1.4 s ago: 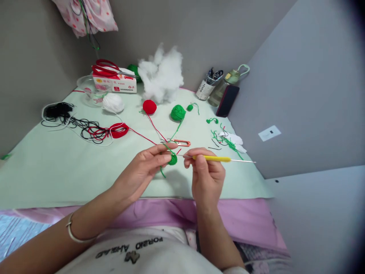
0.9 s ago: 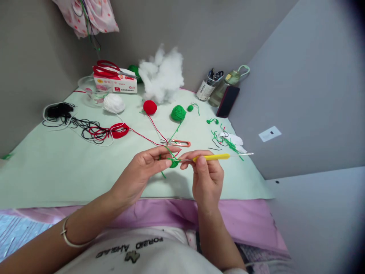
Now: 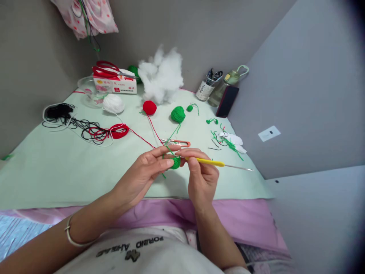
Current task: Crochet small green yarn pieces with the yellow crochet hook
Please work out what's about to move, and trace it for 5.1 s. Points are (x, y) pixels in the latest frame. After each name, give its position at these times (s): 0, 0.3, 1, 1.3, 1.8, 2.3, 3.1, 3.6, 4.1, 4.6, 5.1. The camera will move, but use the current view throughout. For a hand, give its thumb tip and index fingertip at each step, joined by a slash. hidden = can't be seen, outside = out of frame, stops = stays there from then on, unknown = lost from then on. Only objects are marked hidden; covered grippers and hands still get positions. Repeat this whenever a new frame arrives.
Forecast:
yellow crochet hook: (209, 162) (211, 158) (218, 168) (217, 171) (216, 169) (198, 190) (192, 191) (210, 158) (219, 171) (200, 202) (191, 206)
right hand: (193, 156)/(183, 156) (198, 155)/(187, 156) (198, 163)/(185, 160) (194, 165)/(183, 162) (194, 164)/(184, 162) (180, 170)/(170, 164) (183, 166)/(175, 159) (195, 155)/(186, 155) (197, 164)/(186, 161) (177, 178)/(173, 168) (175, 175)/(170, 169)

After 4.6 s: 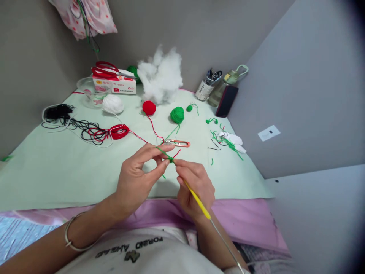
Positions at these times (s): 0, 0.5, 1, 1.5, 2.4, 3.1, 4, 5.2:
yellow crochet hook: (200, 202) (191, 207) (189, 197) (204, 170) (217, 168) (203, 159) (209, 162) (224, 229)
small green crochet piece: (171, 160) (172, 158) (171, 156) (169, 158) (171, 162) (175, 163) (181, 163) (178, 170)
left hand: (169, 159)/(175, 147) (169, 159)/(173, 148) (171, 156)/(171, 142) (170, 159)/(170, 143) (173, 161)/(176, 145) (178, 156)/(176, 138) (180, 158)/(181, 145) (181, 168)/(182, 155)
right hand: (177, 179)/(172, 168) (174, 176)/(170, 169) (178, 171)/(170, 167) (182, 161)/(174, 159) (196, 163)/(189, 163) (185, 157)/(176, 156) (190, 156)/(181, 155) (193, 188)/(183, 185)

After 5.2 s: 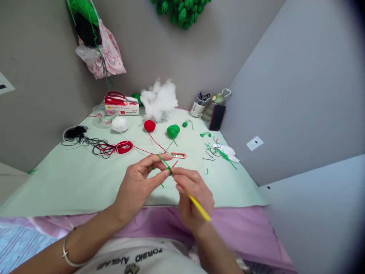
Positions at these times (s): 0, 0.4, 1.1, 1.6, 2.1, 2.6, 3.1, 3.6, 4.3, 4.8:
yellow crochet hook: (199, 207) (196, 201) (219, 185) (199, 155) (178, 137) (175, 126) (171, 130) (169, 135) (178, 122) (189, 121)
small green crochet piece: (170, 171) (165, 175) (169, 186) (147, 179) (154, 144) (159, 129) (158, 136) (158, 136) (162, 129) (166, 126)
left hand: (172, 169)/(173, 160) (169, 167)/(174, 157) (178, 176)/(179, 152) (152, 173)/(166, 153) (159, 130)/(157, 139) (163, 123)/(162, 127) (162, 131)/(160, 134) (160, 129)/(160, 135) (163, 124)/(163, 123) (169, 119)/(171, 119)
right hand: (180, 183)/(171, 177) (177, 181)/(167, 176) (190, 175)/(180, 175) (190, 153)/(179, 160) (162, 136)/(158, 136) (164, 121)/(161, 127) (161, 127)/(157, 130) (159, 132)/(157, 133) (166, 122)/(163, 119) (178, 122)/(172, 119)

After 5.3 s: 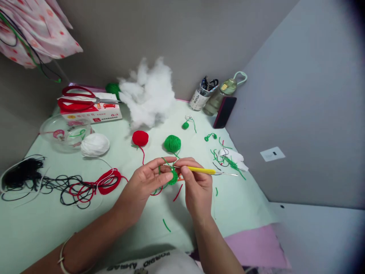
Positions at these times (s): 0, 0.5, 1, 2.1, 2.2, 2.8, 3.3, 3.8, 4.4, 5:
yellow crochet hook: (201, 170) (208, 169) (215, 169) (208, 170) (205, 178) (210, 169) (215, 179) (212, 189) (208, 179) (210, 170)
small green crochet piece: (172, 177) (174, 173) (174, 173) (171, 172) (174, 170) (175, 170) (175, 172) (174, 171) (173, 168) (174, 168)
left hand: (175, 171)/(176, 159) (177, 169)/(175, 155) (174, 169)/(176, 158) (177, 162)/(180, 155) (179, 165)/(179, 154) (177, 167)/(177, 153) (174, 168)/(175, 157) (176, 169)/(177, 157) (180, 167)/(177, 152) (178, 166)/(178, 156)
right hand: (183, 165)/(177, 165) (191, 164)/(185, 164) (200, 166)/(189, 170) (189, 165)/(180, 165) (183, 171)/(174, 168) (191, 163)/(184, 163) (192, 174)/(183, 171) (187, 177)/(179, 174) (185, 171)/(177, 166) (190, 165)/(182, 164)

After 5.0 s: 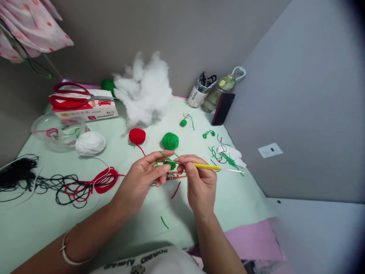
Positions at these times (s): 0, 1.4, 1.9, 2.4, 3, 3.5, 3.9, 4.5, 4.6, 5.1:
yellow crochet hook: (206, 167) (212, 168) (219, 172) (212, 164) (221, 179) (217, 178) (211, 165) (198, 199) (220, 183) (192, 195)
small green crochet piece: (170, 165) (174, 170) (170, 164) (174, 168) (173, 168) (171, 167) (176, 170) (172, 179) (171, 169) (171, 177)
left hand: (174, 164)/(174, 153) (174, 164)/(178, 153) (172, 162)/(175, 153) (173, 164)/(176, 155) (174, 164)/(178, 154) (172, 163)/(178, 157) (176, 167)/(178, 155) (175, 167)/(179, 157) (173, 166)/(177, 156) (174, 167)/(179, 160)
right hand: (185, 162)/(178, 161) (194, 164)/(184, 166) (197, 165)/(189, 164) (199, 162)/(189, 165) (193, 169)/(183, 168) (192, 170)/(184, 167) (195, 162)/(187, 164) (182, 178)/(172, 173) (193, 172)/(184, 171) (182, 175)/(171, 171)

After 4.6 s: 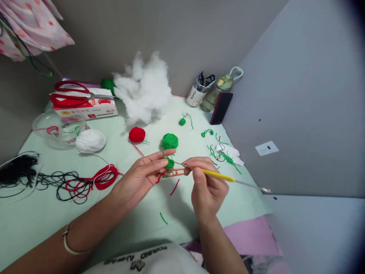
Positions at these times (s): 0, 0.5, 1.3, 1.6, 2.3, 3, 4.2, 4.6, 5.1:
yellow crochet hook: (216, 175) (189, 188) (216, 215) (212, 219) (201, 198) (198, 198) (194, 195) (194, 184) (196, 187)
small green crochet piece: (169, 164) (170, 171) (186, 208) (190, 217) (176, 193) (175, 192) (173, 189) (165, 174) (169, 177)
green yarn ball: (170, 142) (170, 142) (170, 142) (170, 142) (169, 145) (167, 142) (184, 140) (185, 128) (185, 128)
left hand: (172, 160)/(176, 152) (173, 162)/(178, 156) (195, 210)/(198, 217) (197, 216)/(199, 226) (184, 196)/(184, 202) (185, 193)/(183, 200) (183, 189)/(181, 195) (169, 161)/(167, 167) (173, 165)/(170, 172)
right hand: (191, 166)/(182, 164) (180, 169)/(170, 165) (153, 171)/(145, 159) (125, 137)/(119, 137) (177, 151)/(169, 143) (175, 145)/(167, 137) (183, 134)/(181, 132) (195, 141)/(188, 134) (193, 134)/(190, 133)

